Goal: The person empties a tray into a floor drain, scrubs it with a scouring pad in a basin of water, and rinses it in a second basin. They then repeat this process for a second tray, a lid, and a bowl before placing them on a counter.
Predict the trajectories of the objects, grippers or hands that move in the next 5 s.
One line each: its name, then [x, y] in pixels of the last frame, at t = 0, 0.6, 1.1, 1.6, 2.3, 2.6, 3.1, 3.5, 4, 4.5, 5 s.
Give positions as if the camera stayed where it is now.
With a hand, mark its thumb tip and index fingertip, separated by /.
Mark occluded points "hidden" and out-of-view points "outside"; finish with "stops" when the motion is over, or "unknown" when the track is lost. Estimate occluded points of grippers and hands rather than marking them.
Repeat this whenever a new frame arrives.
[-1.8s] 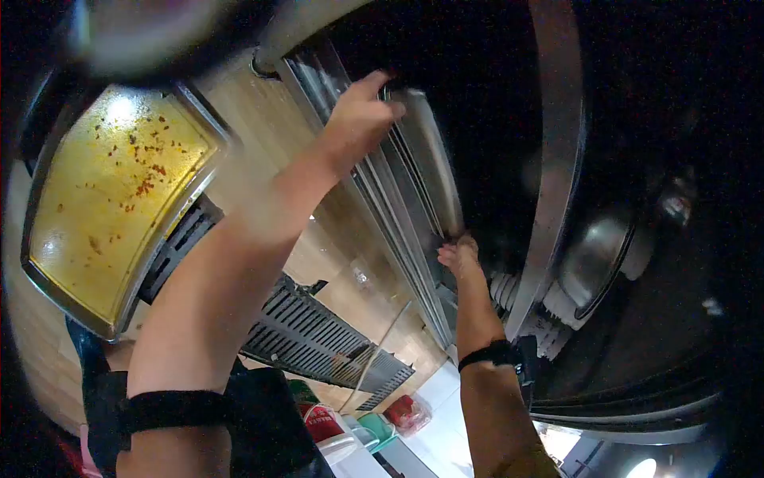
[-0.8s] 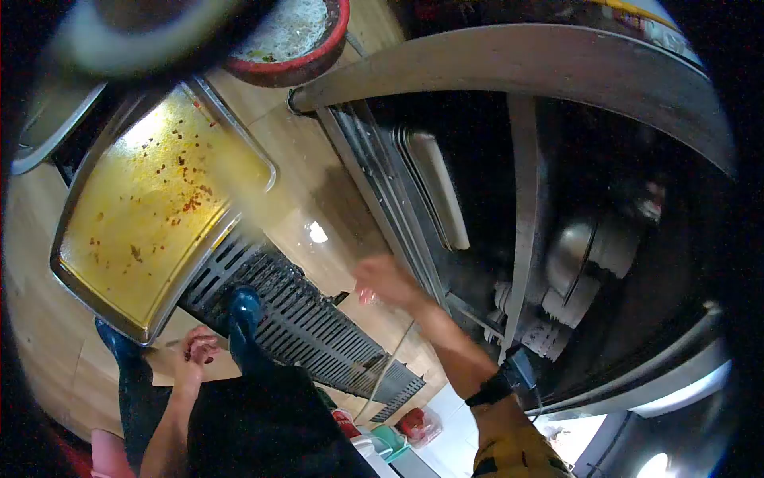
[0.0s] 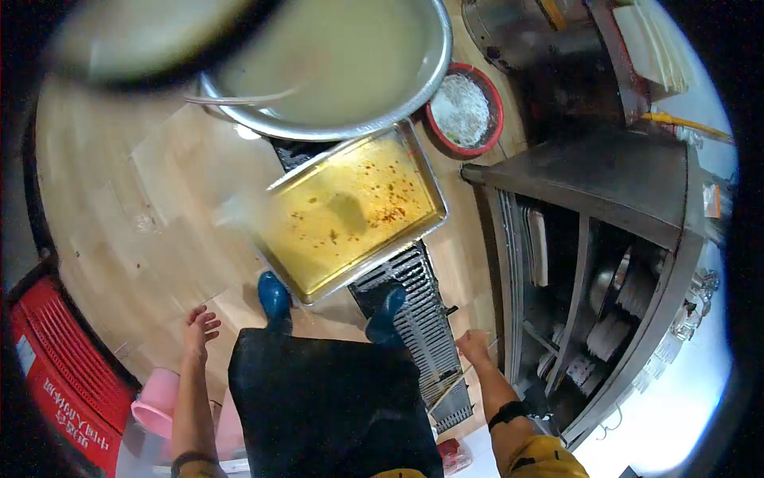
large rectangular steel tray: [349, 215] [349, 215] [344, 212] [332, 259] [313, 309] [316, 288] [319, 281] [230, 278] outside outside outside
left hand: [204, 313]/[205, 307] [217, 266]/[219, 265] [276, 273]/[270, 271] [254, 321]/[258, 323] [206, 345]/[206, 343] [206, 300]/[205, 294] [190, 308]/[192, 285] [69, 403]/[55, 345] [107, 23]/[117, 8] unknown
right hand: [458, 338]/[461, 341] [443, 285]/[444, 291] [430, 183]/[437, 176] [418, 232]/[418, 232] [415, 264]/[413, 260] [425, 258]/[424, 253] [445, 265]/[445, 264] [453, 275]/[453, 261] [398, 200]/[398, 195] [260, 53]/[267, 55] [274, 89]/[281, 88]

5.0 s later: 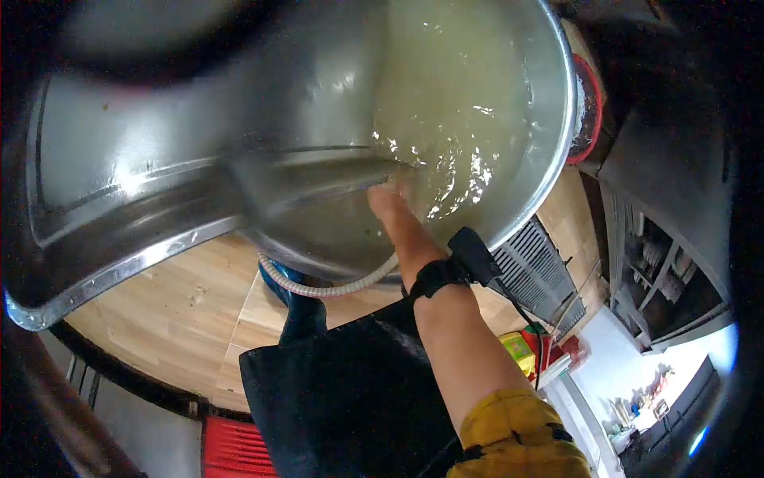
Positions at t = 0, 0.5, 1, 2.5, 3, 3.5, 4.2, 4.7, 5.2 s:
large rectangular steel tray: [221, 119] [283, 110] [270, 124] [270, 134] [271, 120] [273, 114] [288, 109] [281, 105] [251, 82]
orange-brown scouring cloth: hidden [433, 233] [418, 200] [288, 271] [386, 169] [198, 139] [343, 150] [233, 225] [389, 145]
right hand: [366, 180]/[370, 170] [461, 253]/[456, 249] [430, 194]/[434, 179] [300, 296]/[289, 268] [367, 177]/[369, 171] [157, 175]/[153, 131] [327, 153]/[358, 131] [221, 281]/[229, 260] [372, 158]/[382, 158]

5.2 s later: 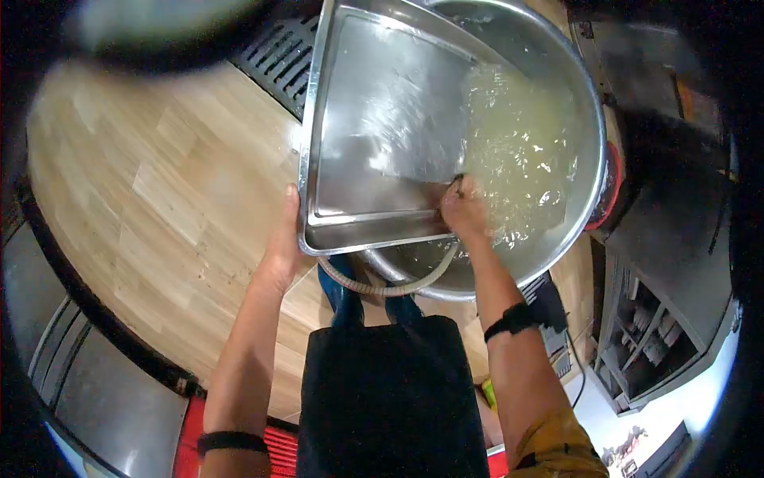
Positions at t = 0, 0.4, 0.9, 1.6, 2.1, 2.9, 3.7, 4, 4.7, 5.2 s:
large rectangular steel tray: [412, 125] [430, 118] [407, 110] [420, 166] [441, 157] [418, 150] [422, 144] [409, 140] [436, 163] [544, 248]
orange-brown scouring cloth: [457, 191] [322, 149] [371, 19] [467, 208] [342, 141] [416, 165] [439, 93] [474, 99] [323, 176] [413, 208]
left hand: [292, 183]/[321, 192] [322, 182]/[313, 181] [278, 190]/[307, 192] [258, 222]/[279, 209] [250, 115]/[297, 105] [293, 130]/[281, 117] [292, 157]/[278, 122] [296, 151]/[278, 125] [294, 143]/[289, 129] [460, 340]/[369, 268]
right hand: [442, 199]/[448, 200] [284, 198]/[298, 163] outside [469, 184]/[471, 179] [285, 142]/[292, 126] [416, 163]/[421, 150] [435, 56]/[439, 59] [497, 59]/[500, 64] [322, 195]/[322, 155] [468, 123]/[428, 153]

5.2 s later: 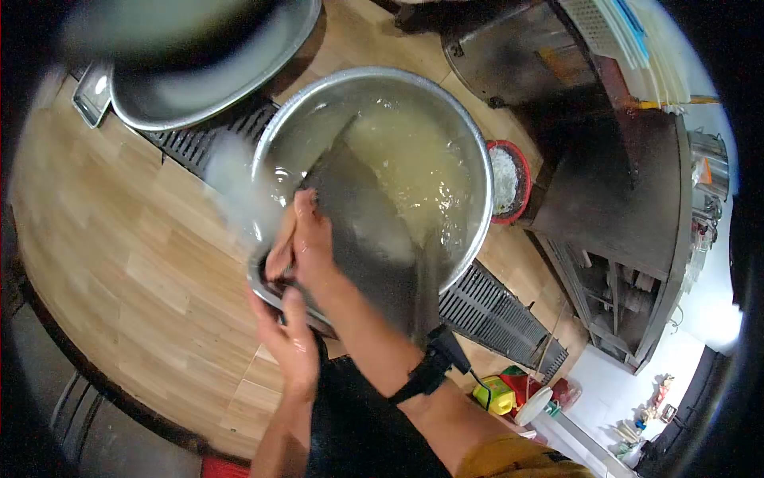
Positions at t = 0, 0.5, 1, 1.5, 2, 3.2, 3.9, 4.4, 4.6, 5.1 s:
large rectangular steel tray: [358, 245] [440, 276] [393, 314] [355, 280] [312, 228] [311, 197] stops
orange-brown scouring cloth: [284, 245] [402, 294] [499, 345] [418, 318] [357, 288] [307, 256] [282, 158] [366, 223] [298, 202] [387, 221]
left hand: [294, 292]/[259, 272] [407, 398]/[403, 379] [220, 210]/[267, 235] [251, 359]/[238, 319] [275, 304]/[250, 274] [243, 255]/[257, 259] [252, 260]/[260, 271] stops
right hand: [298, 195]/[288, 216] [381, 285]/[382, 278] [509, 364]/[502, 361] [381, 373]/[370, 363] [337, 321]/[335, 305] [293, 271]/[287, 266] [261, 155]/[262, 140] [360, 211]/[379, 199] [282, 205]/[296, 184] [376, 223]/[387, 209]

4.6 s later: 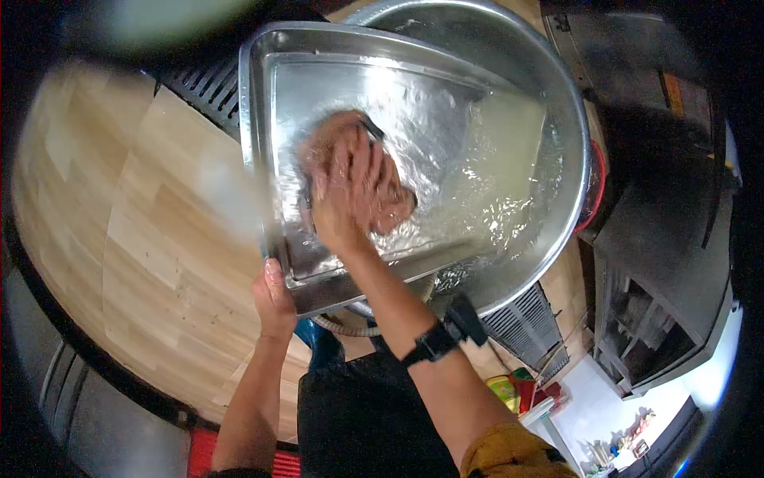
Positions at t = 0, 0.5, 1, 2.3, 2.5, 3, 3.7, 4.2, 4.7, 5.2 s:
large rectangular steel tray: [382, 161] [377, 160] [382, 156] [370, 167] [370, 194] [393, 194] [372, 208] [401, 227] [413, 205] [397, 220]
orange-brown scouring cloth: [356, 170] [463, 210] [352, 243] [482, 98] [479, 113] [268, 186] [461, 102] [294, 262] [373, 337] [377, 328]
left hand: [269, 260]/[287, 273] [271, 263]/[285, 278] [248, 249]/[275, 247] [265, 273]/[278, 289] [303, 316]/[314, 315] [243, 206]/[242, 193] [242, 203]/[237, 193] [246, 206]/[239, 199] [236, 193]/[229, 184] [242, 193]/[233, 186]
right hand: [328, 171]/[357, 140] [448, 210]/[465, 194] [353, 268]/[347, 256] [484, 88]/[485, 83] [469, 138]/[479, 128] [240, 195]/[247, 177] [453, 92]/[450, 93] [294, 278]/[300, 233] [376, 352]/[369, 335] [371, 340]/[376, 326]

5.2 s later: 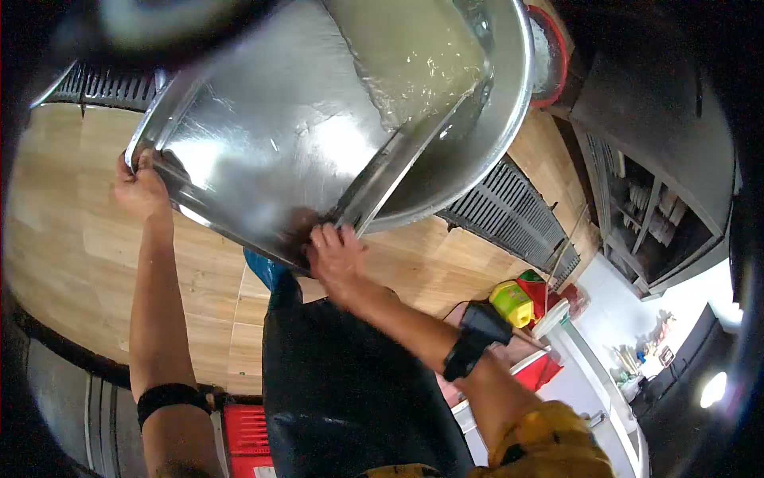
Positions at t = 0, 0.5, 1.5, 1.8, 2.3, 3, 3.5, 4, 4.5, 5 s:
large rectangular steel tray: [304, 119] [312, 106] [355, 177] hidden [140, 101] [148, 153] [144, 159] [102, 127] [144, 163] [196, 160]
orange-brown scouring cloth: [316, 239] [376, 167] [471, 199] [636, 169] [486, 154] [245, 158] [300, 73] [92, 267] [138, 38] [384, 40]
left hand: [145, 149]/[139, 147] [146, 153]/[140, 145] [274, 362]/[273, 374] unknown
right hand: [314, 253]/[313, 236] [372, 183]/[375, 174] [469, 207]/[466, 195] [630, 155]/[645, 139] [487, 141]/[478, 146] [230, 235]/[236, 197] [298, 81]/[320, 73] [109, 346]/[88, 309] [117, 37]/[139, 8] [381, 72]/[399, 49]

